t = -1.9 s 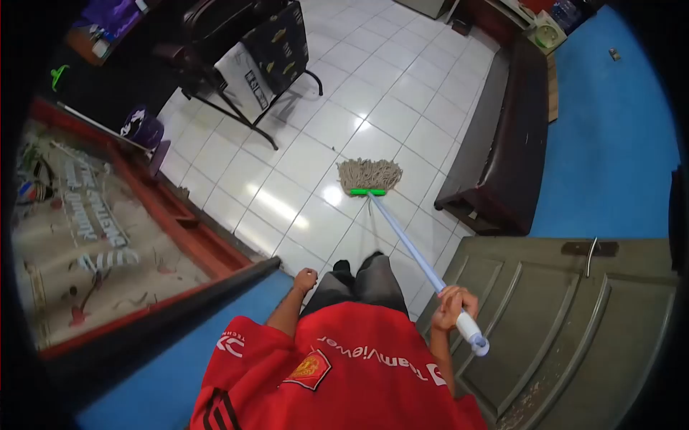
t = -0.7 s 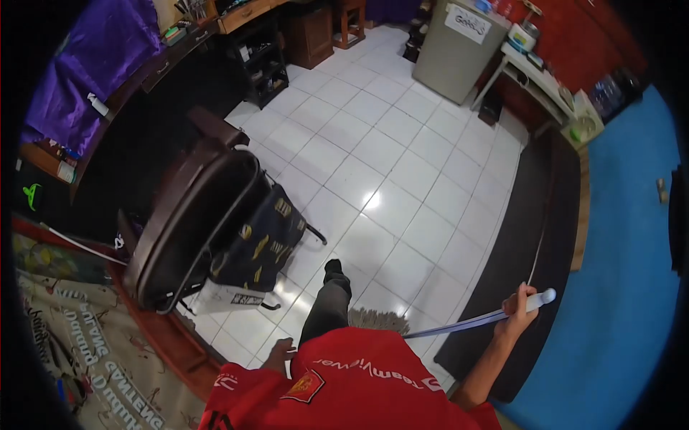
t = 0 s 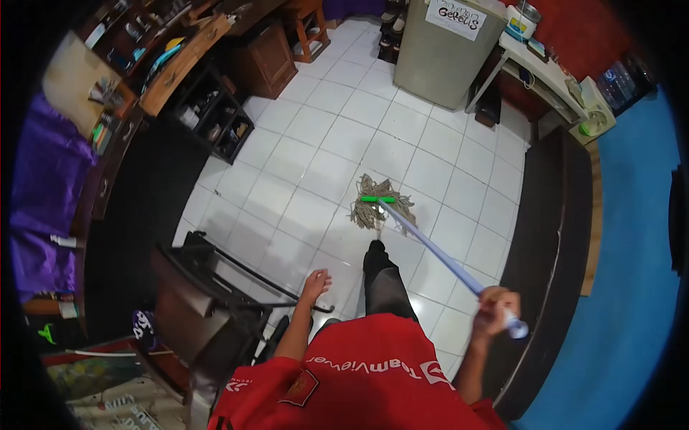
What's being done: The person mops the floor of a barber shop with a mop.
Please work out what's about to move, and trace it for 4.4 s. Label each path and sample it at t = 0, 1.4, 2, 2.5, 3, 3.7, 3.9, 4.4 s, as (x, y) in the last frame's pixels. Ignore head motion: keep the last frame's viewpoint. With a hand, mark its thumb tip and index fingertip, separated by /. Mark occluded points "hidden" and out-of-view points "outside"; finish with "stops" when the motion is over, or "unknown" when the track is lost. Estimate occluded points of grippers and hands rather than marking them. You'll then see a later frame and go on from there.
string mop with blue handle and green clamp: (430, 244) (351, 40) outside outside (336, 31) (360, 2) outside (350, 31)
left hand: (324, 273)/(326, 275) (281, 73)/(282, 77) outside outside outside (287, 3)/outside (286, 4)/outside outside
right hand: (508, 313)/(501, 308) (359, 64)/(367, 64) (342, 5)/(346, 6) (347, 9)/(351, 7) (312, 37)/(320, 39) (355, 15)/(358, 19) (352, 11)/(355, 15) (357, 34)/(359, 40)

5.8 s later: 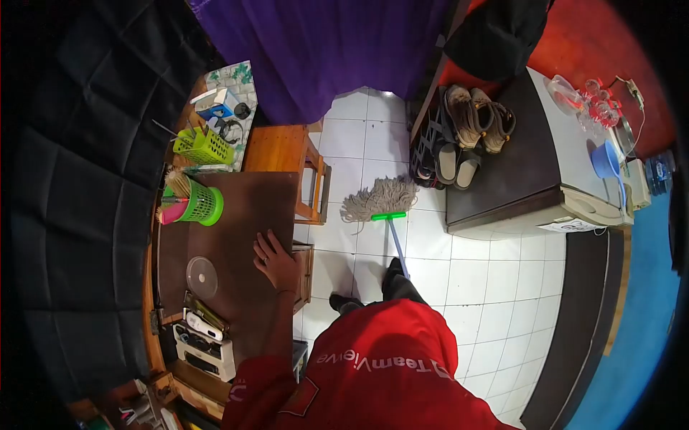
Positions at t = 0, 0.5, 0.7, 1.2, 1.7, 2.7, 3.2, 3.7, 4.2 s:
string mop with blue handle and green clamp: (403, 263) (405, 193) (397, 181) (396, 219) (384, 173) (418, 221) (403, 212) (407, 287) (387, 268)
orange-brown wooden stool: (291, 167) (291, 167) (291, 167) (291, 167) (291, 167) (291, 167) (293, 172) (304, 159) (320, 146)
left hand: (292, 254)/(269, 232) (287, 259)/(270, 235) (284, 259)/(270, 237) (286, 256)/(271, 233) (287, 253)/(272, 231) (300, 249)/(282, 227) (285, 204)/(283, 211) (312, 168)/(322, 164) (341, 157)/(334, 138)
right hand: (444, 380)/(446, 388) (427, 255)/(432, 253) (419, 231)/(420, 237) (432, 301)/(437, 280) (434, 217)/(430, 204) (449, 307)/(452, 306) (423, 259)/(423, 257) (428, 358)/(434, 350) (419, 319)/(418, 309)

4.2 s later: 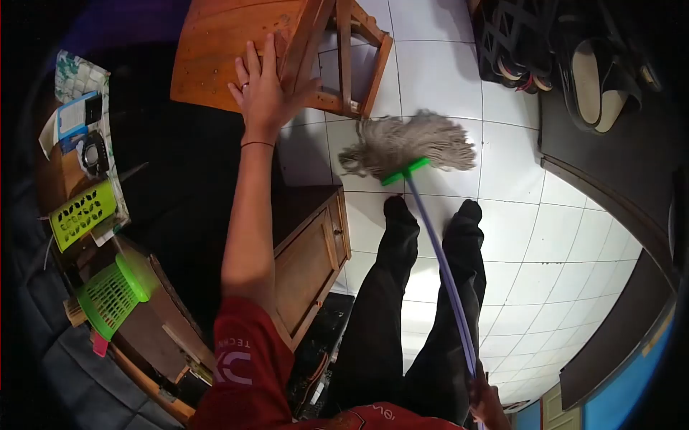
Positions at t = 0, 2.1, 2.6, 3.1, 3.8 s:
string mop with blue handle and green clamp: (447, 271) hidden hidden (468, 124) (472, 290)
orange-brown wooden stool: (282, 52) hidden hidden (264, 86) (264, 86)

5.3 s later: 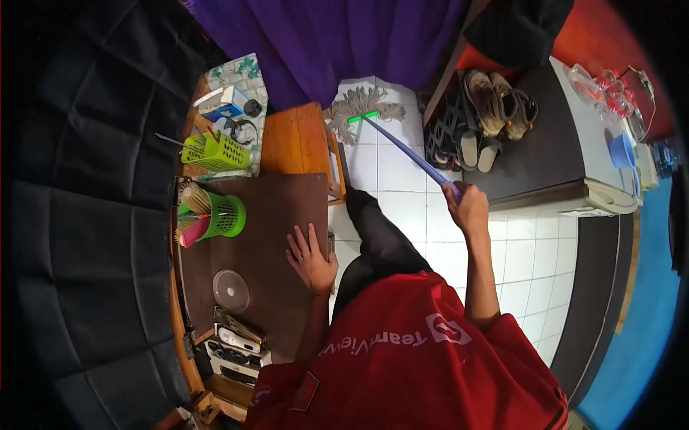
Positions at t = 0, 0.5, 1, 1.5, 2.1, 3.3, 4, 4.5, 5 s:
string mop with blue handle and green clamp: (402, 146) (417, 175) (430, 247) (450, 201) (484, 364) (483, 375) (466, 347) (457, 370) (410, 303)
left hand: (329, 254)/(310, 226) (329, 255)/(312, 225) (332, 253)/(316, 223) (412, 266)/(413, 243) (471, 388)/(476, 385) (472, 402)/(476, 399) (454, 369)/(471, 362) (457, 396)/(463, 392) (408, 307)/(413, 295)
right hand: (447, 186)/(457, 196) (473, 254)/(472, 248) (457, 384)/(464, 376) (457, 269)/(461, 263) outside outside (466, 428)/(475, 419) outside (426, 372)/(428, 366)

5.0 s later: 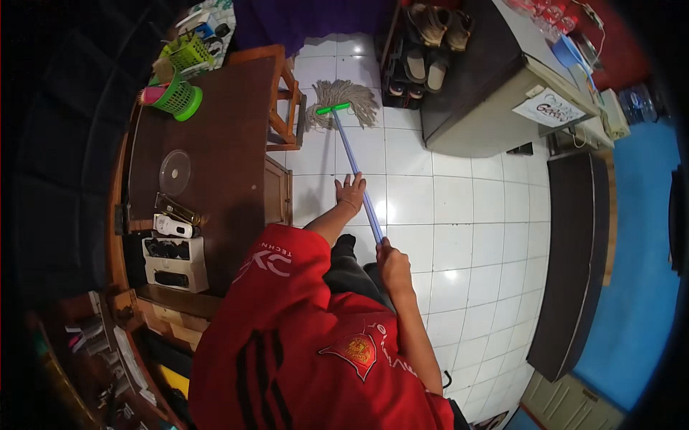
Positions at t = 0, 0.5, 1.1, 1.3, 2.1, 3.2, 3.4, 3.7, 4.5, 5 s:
string mop with blue handle and green clamp: (356, 172) (394, 275) (388, 258) (431, 304) (404, 352) (424, 351) (474, 348) (534, 337) (584, 284) (603, 280)
left hand: (360, 195)/(364, 182) (420, 314)/(423, 307) (388, 277)/(392, 269) (438, 323)/(442, 312) (394, 336)/(390, 335) (421, 328)/(416, 322) (471, 331)/(466, 324) (510, 328)/(508, 320) (559, 281)/(557, 276) (584, 284)/(583, 279)
right hand: (385, 249)/(387, 246) (474, 372)/(480, 365) (435, 338)/(437, 328) (489, 374)/(490, 365) (456, 382)/(461, 383) (457, 366)/(463, 362) (506, 360)/(508, 357) (558, 357)/(558, 357) (603, 306)/(602, 309) (613, 298)/(612, 299)

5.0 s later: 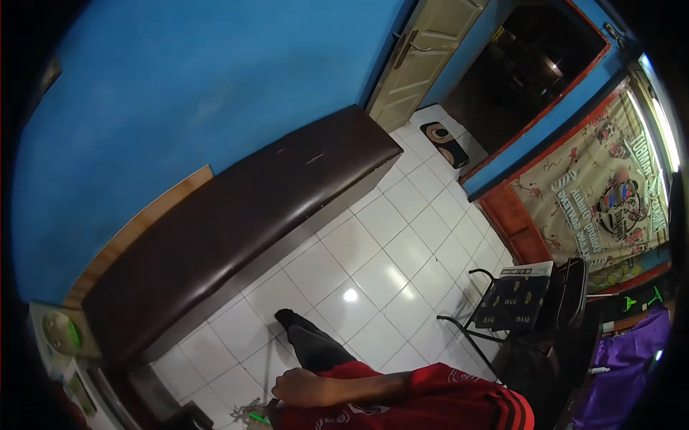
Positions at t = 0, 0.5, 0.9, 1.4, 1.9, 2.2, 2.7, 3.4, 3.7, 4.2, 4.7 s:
string mop with blue handle and green clamp: (269, 408) (228, 372) (219, 369) (237, 368) outside outside outside outside outside outside outside
left hand: (289, 388)/(284, 392) (264, 358)/(260, 363) (253, 352)/(250, 357) (268, 358)/(263, 362) (261, 425)/(254, 423) (283, 415)/(279, 415) outside (405, 402)/(395, 402) outside (431, 429)/(422, 429) outside
right hand: (286, 401)/(286, 394) (246, 356)/(248, 345) (229, 346)/(233, 341) (253, 347)/(251, 343) outside outside outside (459, 406)/(452, 399) outside outside outside

